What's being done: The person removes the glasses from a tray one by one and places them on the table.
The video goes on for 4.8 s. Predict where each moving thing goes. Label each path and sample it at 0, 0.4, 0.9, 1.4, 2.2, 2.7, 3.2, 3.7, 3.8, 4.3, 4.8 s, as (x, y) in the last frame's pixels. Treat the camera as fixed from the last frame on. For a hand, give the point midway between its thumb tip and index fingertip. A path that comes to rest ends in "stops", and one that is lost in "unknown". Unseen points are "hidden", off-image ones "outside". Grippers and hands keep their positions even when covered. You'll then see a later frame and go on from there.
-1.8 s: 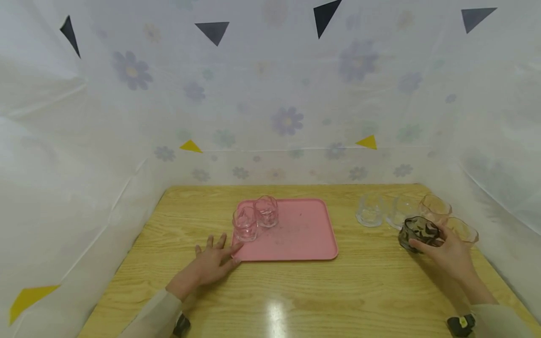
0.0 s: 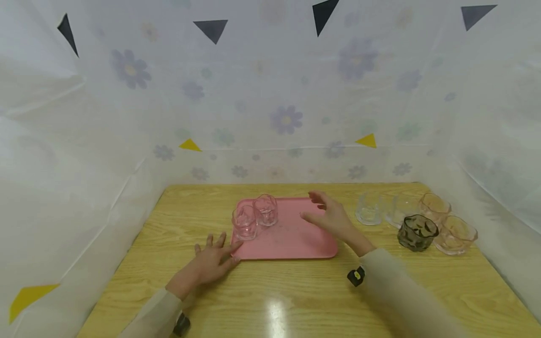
pink clear glass: (266, 210) (266, 210) (266, 210) (266, 211) (267, 210) (281, 208) (310, 208) (335, 214) (340, 215) (361, 224) (375, 229)
right hand: (307, 203) (289, 205) (274, 209) (267, 206) (267, 207) (281, 205) (309, 204) (334, 209) (339, 210) (362, 220) (377, 225)

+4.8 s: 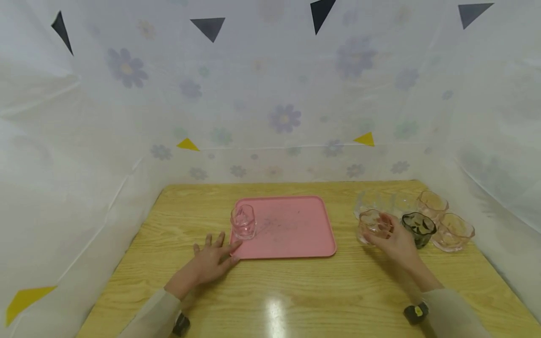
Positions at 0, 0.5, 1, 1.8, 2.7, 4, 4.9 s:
right hand: (375, 223) (380, 225) (383, 225) (385, 219) (324, 209) (256, 216) (246, 216)

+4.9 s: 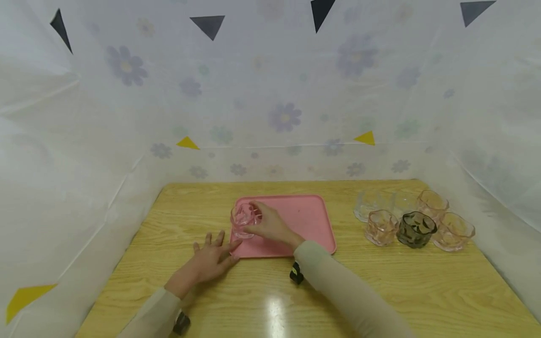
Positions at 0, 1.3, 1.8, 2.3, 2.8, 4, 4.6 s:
pink clear glass: (245, 220) (260, 219) (286, 220) (314, 225) (342, 232) (402, 253) (429, 262)
right hand: (246, 215) (259, 215) (285, 216) (313, 221) (342, 227) (408, 248) (436, 256)

